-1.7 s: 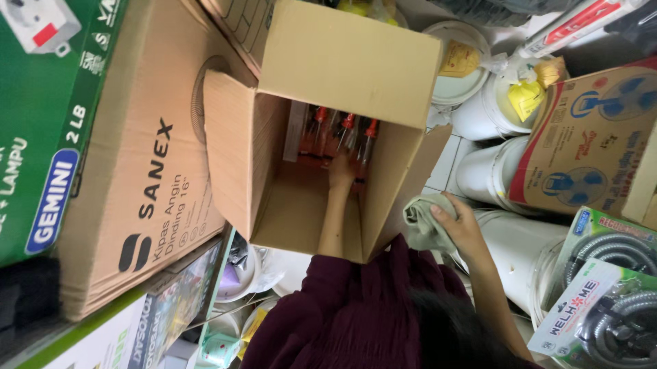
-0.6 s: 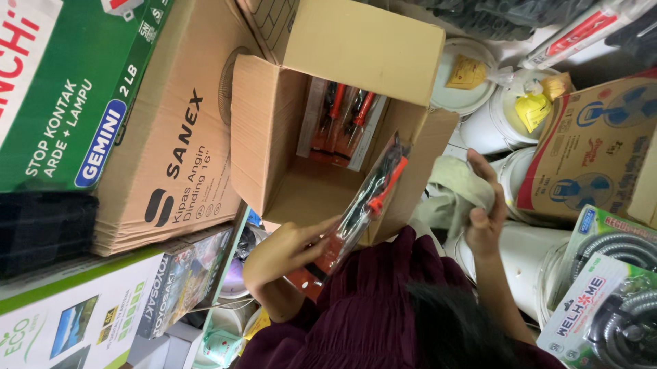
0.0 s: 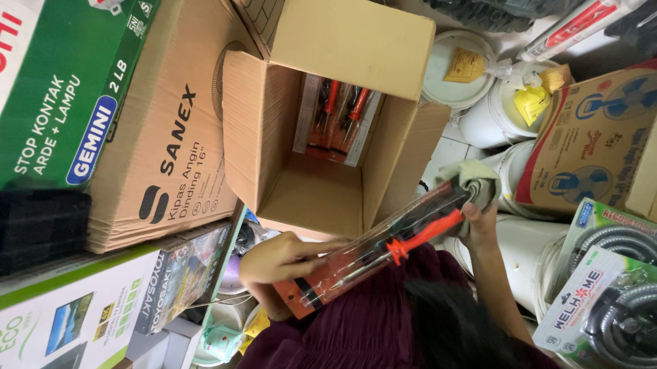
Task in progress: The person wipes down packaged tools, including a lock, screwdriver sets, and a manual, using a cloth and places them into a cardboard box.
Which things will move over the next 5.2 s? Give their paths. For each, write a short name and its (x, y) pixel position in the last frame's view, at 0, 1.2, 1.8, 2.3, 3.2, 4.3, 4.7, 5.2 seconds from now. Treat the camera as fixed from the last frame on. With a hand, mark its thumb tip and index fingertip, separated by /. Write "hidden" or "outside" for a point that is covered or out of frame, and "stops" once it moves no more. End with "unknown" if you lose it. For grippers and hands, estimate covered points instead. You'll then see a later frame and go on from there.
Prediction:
pale green cloth: (472, 182) (502, 216) (420, 223) (486, 223) (511, 233) (572, 322) outside (587, 358)
red-handled tool in orange blister pack: (375, 249) (369, 176) (334, 199) (393, 183) (447, 247) (492, 336) (499, 350) (492, 365)
left hand: (319, 263)/(343, 241) (337, 181)/(391, 151) (318, 215)/(368, 171) (380, 198)/(413, 178) (448, 252)/(452, 241) (462, 358)/(496, 333) outside/(489, 349) outside/(481, 363)
right hand: (469, 207)/(468, 172) (522, 234)/(522, 189) (410, 232)/(424, 214) (472, 238)/(504, 210) (493, 246)/(524, 216) (560, 313)/(574, 305) outside/(656, 359) outside/(600, 345)

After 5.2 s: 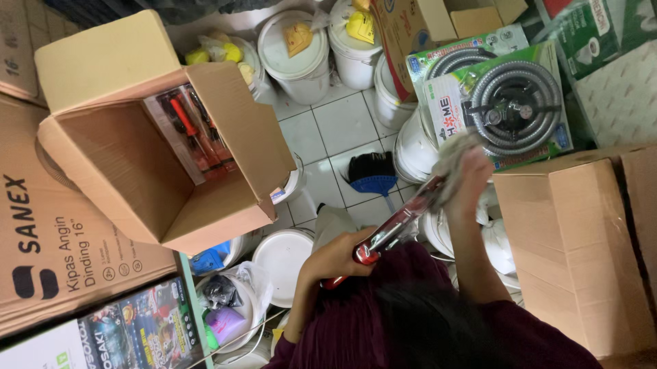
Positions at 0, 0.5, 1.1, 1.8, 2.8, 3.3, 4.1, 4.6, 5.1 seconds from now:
pale green cloth: (453, 166) (391, 205) (366, 209) (389, 202) (386, 215) (411, 167) (433, 148) (426, 155) (396, 159)
red-handled tool in orange blister pack: (392, 228) (377, 201) (321, 186) (291, 197) (282, 212) (373, 215) (398, 214) (408, 216) (362, 208)
left hand: (370, 270)/(385, 232) (364, 224)/(367, 199) (318, 216)/(337, 211) (289, 219)/(320, 204) (284, 237)/(302, 208) (356, 232)/(371, 217) (374, 228)/(381, 240) (379, 236)/(377, 208) (348, 233)/(367, 201)
right hand: (474, 148)/(458, 149) (380, 216)/(407, 186) (369, 218)/(376, 195) (386, 221)/(381, 188) (383, 224)/(382, 205) (410, 163)/(414, 146) (452, 134)/(407, 138) (440, 157)/(407, 158) (397, 180)/(408, 121)

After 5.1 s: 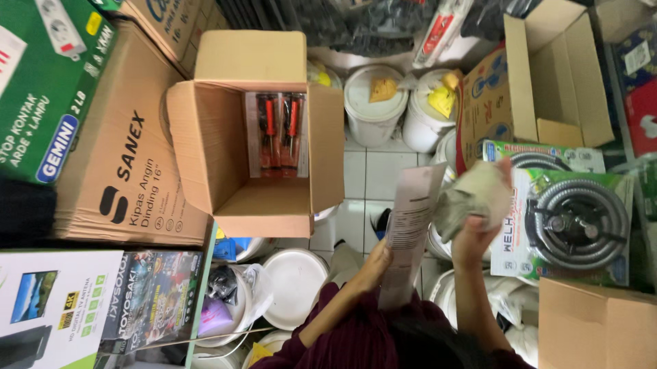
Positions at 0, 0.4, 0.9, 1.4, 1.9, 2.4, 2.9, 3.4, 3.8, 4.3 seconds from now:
pale green cloth: (472, 200) (391, 225) (435, 269) (378, 185) (391, 262) (419, 220) (383, 274) (388, 241) (426, 233) (473, 213)
red-handled tool in orange blister pack: (409, 236) (375, 215) (355, 204) (391, 224) (356, 209) (377, 212) (309, 214) (348, 214) (391, 195) (386, 198)
left hand: (390, 252)/(412, 232) (360, 230)/(382, 213) (329, 218)/(369, 209) (371, 227)/(386, 216) (339, 210)/(365, 203) (360, 217)/(381, 205) (302, 230)/(316, 212) (344, 240)/(356, 221) (398, 233)/(366, 202) (389, 235)/(369, 204)
right hand: (470, 217)/(492, 173) (397, 241)/(393, 212) (435, 276)/(424, 256) (372, 201)/(363, 178) (383, 269)/(378, 263) (425, 241)/(413, 212) (378, 290)/(370, 274) (374, 262)/(383, 227) (417, 228)/(412, 224) (526, 216)/(495, 194)

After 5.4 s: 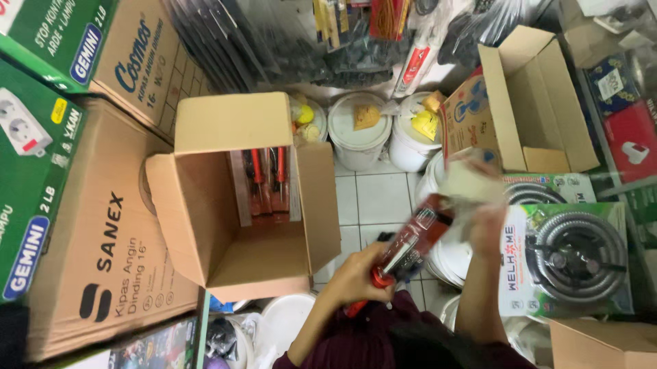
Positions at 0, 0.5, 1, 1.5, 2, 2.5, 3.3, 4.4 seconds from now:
pale green cloth: (472, 190) (436, 180) (399, 165) (541, 108) (497, 112) (468, 143) (428, 103) (397, 73)
red-handled tool in orange blister pack: (402, 251) (392, 230) (377, 228) (410, 189) (451, 169) (456, 152) (391, 126) (349, 32)
left hand: (392, 290)/(394, 245) (368, 268)/(378, 227) (376, 254)/(379, 217) (404, 227)/(401, 187) (451, 204)/(448, 164) (456, 186)/(446, 154) (401, 155)/(389, 130) (368, 49)/(350, 37)
right hand: (490, 210)/(473, 168) (460, 166)/(449, 166) (391, 179)/(401, 157) (557, 92)/(560, 92) (493, 110)/(498, 106) (466, 144)/(471, 132) (436, 86)/(425, 82) (388, 77)/(386, 74)

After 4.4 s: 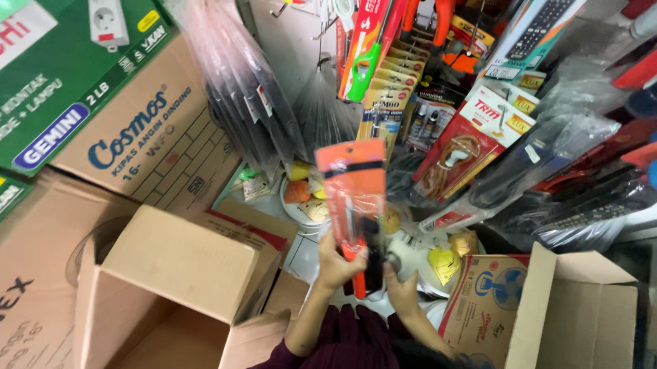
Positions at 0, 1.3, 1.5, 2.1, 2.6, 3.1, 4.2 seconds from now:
pale green cloth: (400, 261) (332, 190) (331, 189) (338, 171) (332, 154) (326, 170) (349, 171)
red-handled tool in orange blister pack: (356, 215) (324, 104) (327, 106) (337, 90) (343, 66) (355, 53) (342, 63)
left hand: (365, 249)/(354, 222) (315, 134)/(315, 103) (316, 136)/(319, 106) (328, 114)/(326, 94) (333, 93)/(328, 78) (349, 76)/(343, 64) (343, 79)/(329, 67)
right hand: (386, 264)/(390, 252) (330, 201)/(331, 167) (328, 199)/(331, 165) (331, 181)/(341, 147) (324, 158)/(337, 133) (318, 178)/(323, 153) (341, 180)/(351, 157)

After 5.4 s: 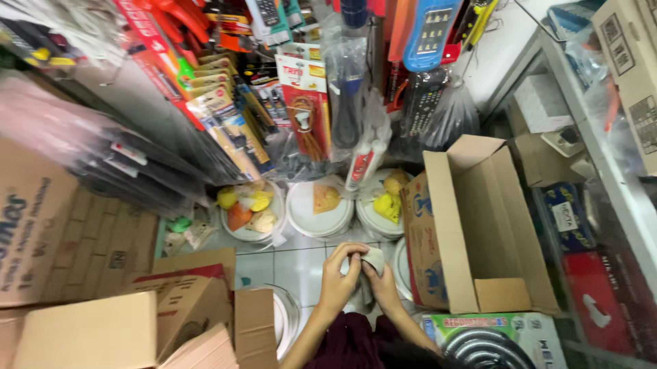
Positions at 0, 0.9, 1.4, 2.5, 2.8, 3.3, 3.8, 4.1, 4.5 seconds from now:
pale green cloth: (364, 272) outside outside outside outside outside outside outside outside
red-handled tool in orange blister pack: hidden (153, 365) (153, 365) outside outside outside outside outside outside
left hand: (356, 255)/(362, 251) outside (241, 304)/(222, 294) (253, 317)/(227, 307) (259, 345)/(235, 321) outside outside outside outside
right hand: (363, 264)/(361, 256) outside outside outside outside/(245, 368) outside/(260, 359) outside outside outside

